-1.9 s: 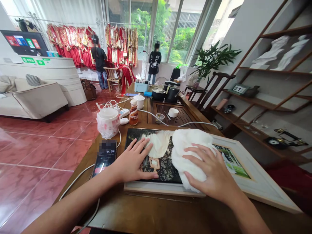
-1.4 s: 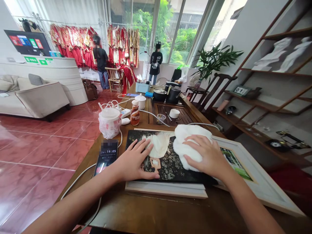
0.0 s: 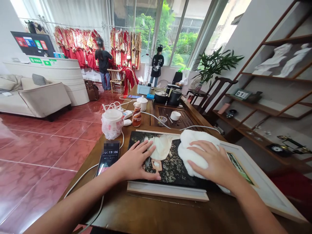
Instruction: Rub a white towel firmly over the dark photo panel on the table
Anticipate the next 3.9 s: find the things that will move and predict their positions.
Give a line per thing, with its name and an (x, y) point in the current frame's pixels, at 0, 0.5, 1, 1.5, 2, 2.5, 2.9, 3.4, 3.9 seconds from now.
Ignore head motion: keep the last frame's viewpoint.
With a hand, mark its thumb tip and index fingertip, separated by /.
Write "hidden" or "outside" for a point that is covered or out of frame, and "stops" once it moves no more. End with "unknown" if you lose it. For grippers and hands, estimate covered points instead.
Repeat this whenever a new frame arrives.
white towel: (201, 153) (184, 152) (173, 150) (185, 147) (180, 149) (179, 152) (183, 150) (180, 152) (192, 148)
right hand: (189, 161)/(187, 150) (175, 169)/(169, 156) (167, 165)/(163, 155) (173, 158)/(171, 149) (171, 162)/(168, 153) (168, 167)/(163, 157) (174, 161)/(170, 152) (169, 167)/(165, 156) (179, 155)/(177, 145)

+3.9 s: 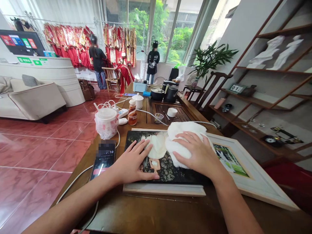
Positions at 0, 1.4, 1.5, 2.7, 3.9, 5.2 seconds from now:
white towel: (188, 144) (177, 148) (182, 146) (173, 151) (179, 147) (184, 146)
right hand: (175, 152)/(172, 142) (169, 162)/(163, 151) (172, 158)/(168, 146) (164, 167)/(159, 156) (169, 158)/(166, 148) (171, 157)/(169, 148)

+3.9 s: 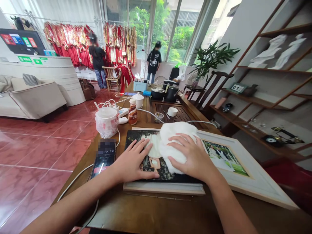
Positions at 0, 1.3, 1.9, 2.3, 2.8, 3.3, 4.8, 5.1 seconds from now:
white towel: (180, 146) (185, 145) (183, 145) (182, 145) (184, 145) (173, 152) (188, 144) (173, 152)
right hand: (170, 157)/(167, 147) (172, 156)/(169, 147) (173, 155)/(170, 146) (170, 158)/(167, 148) (173, 155)/(170, 147) (163, 168)/(158, 158) (176, 152)/(174, 144) (163, 168)/(159, 158)

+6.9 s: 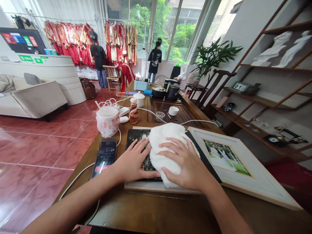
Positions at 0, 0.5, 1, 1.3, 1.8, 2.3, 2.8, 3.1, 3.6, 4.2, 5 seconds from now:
white towel: (173, 152) (188, 146) (183, 146) (189, 145) (182, 146) (172, 152) (186, 145) (172, 153) (188, 145) stops
right hand: (163, 168)/(158, 158) (173, 154)/(171, 145) (172, 156)/(169, 147) (174, 153)/(172, 146) (171, 156)/(167, 148) (163, 171)/(158, 160) (171, 156)/(169, 148) (164, 172)/(158, 161) (172, 153)/(170, 146) (173, 152)/(171, 145) (173, 151)/(172, 143)

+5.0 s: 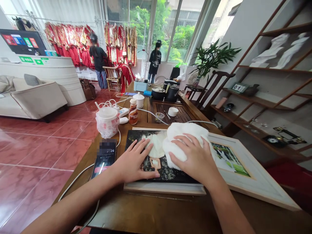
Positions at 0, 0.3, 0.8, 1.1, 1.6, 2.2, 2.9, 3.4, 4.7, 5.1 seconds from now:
white towel: (187, 146) (179, 148) (187, 145) (180, 148) (189, 145) (174, 153) (171, 154) (191, 146) (174, 153) (188, 147)
right hand: (172, 151)/(171, 144) (166, 162)/(163, 151) (173, 152)/(172, 144) (167, 160)/(164, 151) (174, 151)/(173, 143) (166, 169)/(161, 160) (162, 174)/(156, 164) (175, 152)/(173, 145) (165, 167)/(160, 158) (174, 157)/(171, 149)

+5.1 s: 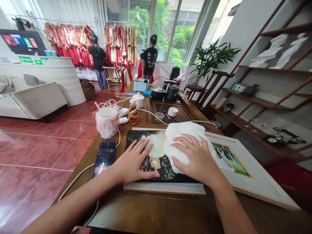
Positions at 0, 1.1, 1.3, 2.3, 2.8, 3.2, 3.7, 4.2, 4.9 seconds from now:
white towel: (188, 147) (175, 153) (175, 151) (182, 148) (172, 153) (190, 145) (172, 152) (194, 144) (179, 146)
right hand: (174, 157)/(171, 149) (163, 168)/(160, 161) (165, 165)/(162, 159) (171, 159)/(168, 153) (161, 170)/(158, 164) (176, 152)/(175, 148) (160, 168)/(157, 163) (178, 148)/(177, 144) (165, 157)/(161, 150)

